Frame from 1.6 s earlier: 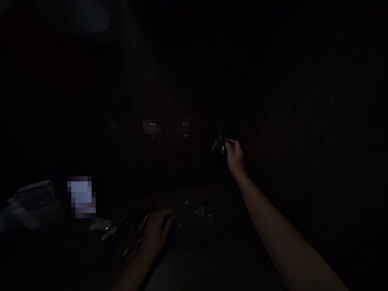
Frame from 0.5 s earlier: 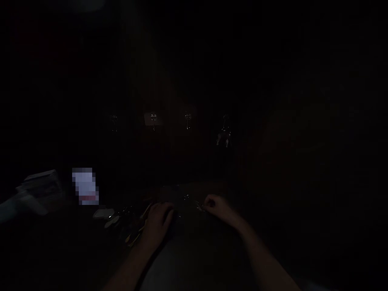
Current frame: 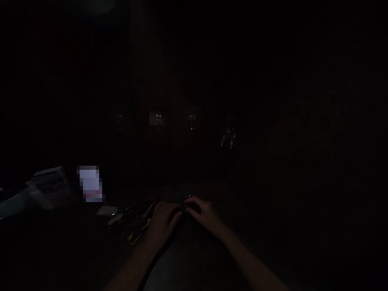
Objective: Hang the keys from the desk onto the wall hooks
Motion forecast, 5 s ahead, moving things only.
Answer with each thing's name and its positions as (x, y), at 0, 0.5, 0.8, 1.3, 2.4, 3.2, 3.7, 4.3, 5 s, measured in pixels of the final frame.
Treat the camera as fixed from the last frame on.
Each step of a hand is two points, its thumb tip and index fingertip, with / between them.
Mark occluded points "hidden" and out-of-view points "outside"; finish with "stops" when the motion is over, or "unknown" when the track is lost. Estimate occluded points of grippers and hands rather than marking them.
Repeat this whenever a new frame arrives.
silver key bunch: (185, 207) (181, 208) (181, 207) (223, 172) (226, 137) stops
dark key on a ring: hidden hidden hidden hidden hidden (189, 200) (184, 198) (177, 195) (163, 205)
left hand: (179, 213)/(181, 208) (178, 208)/(178, 209) (177, 207)/(179, 208) (175, 208)/(177, 207) (177, 210)/(179, 210) (176, 215)/(180, 212) (151, 201)/(153, 195) (158, 203)/(160, 196) (162, 208)/(164, 203)
right hand: (188, 209)/(184, 205) (184, 207)/(182, 204) (185, 206)/(183, 207) (227, 168)/(226, 169) (231, 138)/(231, 136) (202, 196)/(195, 193) (183, 190)/(179, 188) (176, 189)/(174, 194) (164, 201)/(165, 203)

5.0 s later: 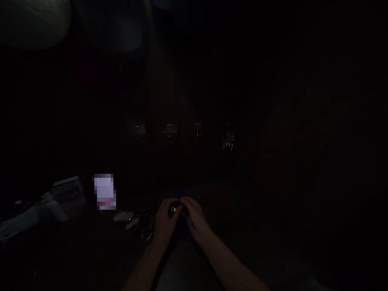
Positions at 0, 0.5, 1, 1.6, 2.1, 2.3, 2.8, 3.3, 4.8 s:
dark key on a ring: (180, 204) (178, 203) (179, 203) (200, 141) stops
dark key on a ring: hidden hidden hidden (199, 196) (199, 196) (199, 196) (199, 198) (196, 194) (187, 192)
left hand: (180, 206)/(180, 202) (175, 205)/(177, 202) (176, 203)/(177, 202) (176, 203)/(178, 202) (177, 204)/(179, 203) (176, 205)/(179, 203) (176, 207)/(179, 204) (178, 206)/(181, 202) (171, 198)/(176, 203)
right hand: (182, 199)/(182, 202) (181, 199)/(183, 200) (182, 199)/(182, 202) (203, 133)/(203, 135) (201, 154)/(201, 156) (200, 172)/(201, 174) (199, 201)/(196, 198) (196, 192)/(197, 195) (188, 191)/(187, 191)

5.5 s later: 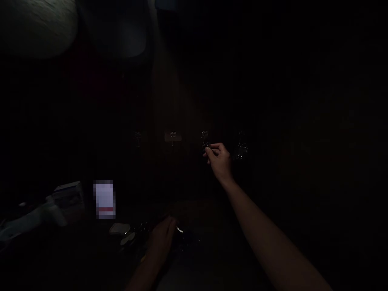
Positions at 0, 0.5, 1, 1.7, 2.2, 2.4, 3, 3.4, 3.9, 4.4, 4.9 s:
key ring with red tag: hidden hidden hidden hidden hidden hidden (207, 216) (211, 217) (210, 217) (202, 216) (195, 221)
left hand: (174, 220)/(178, 226) (174, 220)/(179, 229) (175, 221)/(177, 231) (170, 220)/(172, 223) (168, 222)/(170, 220) (168, 223)/(170, 222) (169, 224)/(172, 224) (185, 238)/(192, 228) (192, 241)/(195, 240) (187, 233)/(191, 227) (190, 230)/(193, 227)
right hand: (206, 147)/(209, 149) (204, 151)/(209, 150) (203, 182)/(207, 174) (193, 234)/(186, 233) (189, 229)/(181, 222) (195, 227)/(188, 221) (217, 214)/(215, 212) (221, 213)/(220, 209) (220, 211)/(220, 212) (207, 214)/(208, 211) (199, 218)/(199, 213)

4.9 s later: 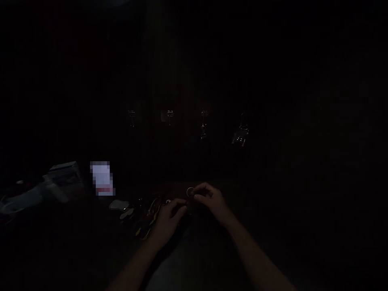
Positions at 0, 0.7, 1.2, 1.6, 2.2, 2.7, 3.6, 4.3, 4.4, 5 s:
key ring with red tag: (190, 200) (191, 195) (193, 168) (198, 136) (197, 141) (199, 150) stops
dark key bunch with metal rings: hidden hidden hidden hidden hidden hidden (189, 214) (189, 214) (190, 213) (199, 199)
left hand: (186, 206)/(188, 204) (186, 212)/(188, 199) (184, 207)/(188, 206) (185, 210)/(189, 210) (184, 212)/(190, 212) (182, 207)/(186, 206) (175, 210)/(179, 203) (178, 215)/(186, 210) (177, 216)/(186, 210) (176, 214)/(184, 207)
right hand: (194, 196)/(194, 192) (197, 186)/(198, 181) (204, 160)/(204, 157) (211, 127)/(212, 123) (205, 140)/(207, 134) (203, 180)/(203, 177) (203, 202)/(194, 198) (194, 206)/(189, 204) (193, 208)/(189, 207) (203, 190)/(204, 191)

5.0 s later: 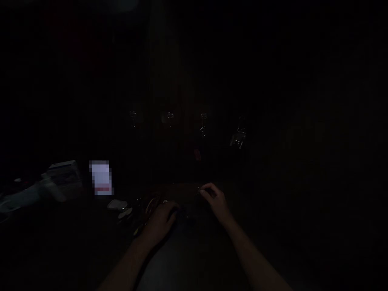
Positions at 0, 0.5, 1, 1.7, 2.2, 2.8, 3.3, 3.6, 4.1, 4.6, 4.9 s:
dark key bunch with metal rings: (197, 199) (198, 199) (187, 200) (182, 203) (207, 153) (202, 146) (201, 141) stops
keys with blue fob: (181, 220) (181, 220) (181, 220) (181, 220) (181, 220) (181, 220) (181, 220) (181, 220) (181, 220) (187, 219) (186, 212)
left hand: (174, 214)/(182, 208) (181, 212)/(184, 208) (178, 204)/(181, 202) (171, 199)/(173, 200) (172, 201)/(175, 201) (171, 200)/(175, 202) (171, 200)/(175, 203) (171, 200)/(174, 203) (170, 201)/(173, 200) (182, 218)/(185, 212) (180, 214)/(182, 214)
right hand: (201, 190)/(202, 192) (200, 187)/(202, 189) (192, 192)/(192, 192) (186, 199)/(184, 198) (210, 147)/(209, 147) (206, 137)/(207, 136) (206, 159)/(205, 155) (206, 174)/(205, 169) (189, 212)/(189, 212) (188, 212)/(187, 214) (189, 208)/(188, 210)

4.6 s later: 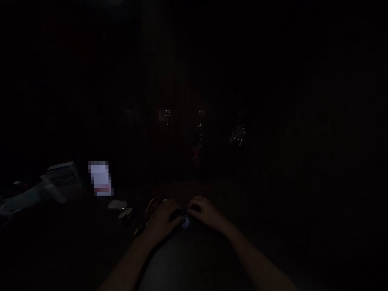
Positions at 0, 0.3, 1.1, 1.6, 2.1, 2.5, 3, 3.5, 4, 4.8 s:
keys with blue fob: (186, 219) (184, 212) (182, 208) (181, 209) (195, 181) (201, 138) stops
left hand: (182, 217)/(185, 211) (180, 213)/(182, 213) (180, 205)/(182, 205) (180, 206)/(184, 206) (178, 200)/(182, 203) (181, 205)/(184, 206) (182, 206)/(185, 206) (184, 223)/(190, 220) (146, 211)/(154, 198) (125, 224)/(138, 209)
right hand: (188, 211)/(187, 212) (189, 206)/(188, 209) (189, 200)/(186, 197) (187, 207)/(183, 207) (197, 169)/(196, 169) (205, 123)/(205, 126) (204, 128)/(203, 124) (196, 173)/(195, 167) (169, 202)/(164, 196) (173, 203)/(170, 201)

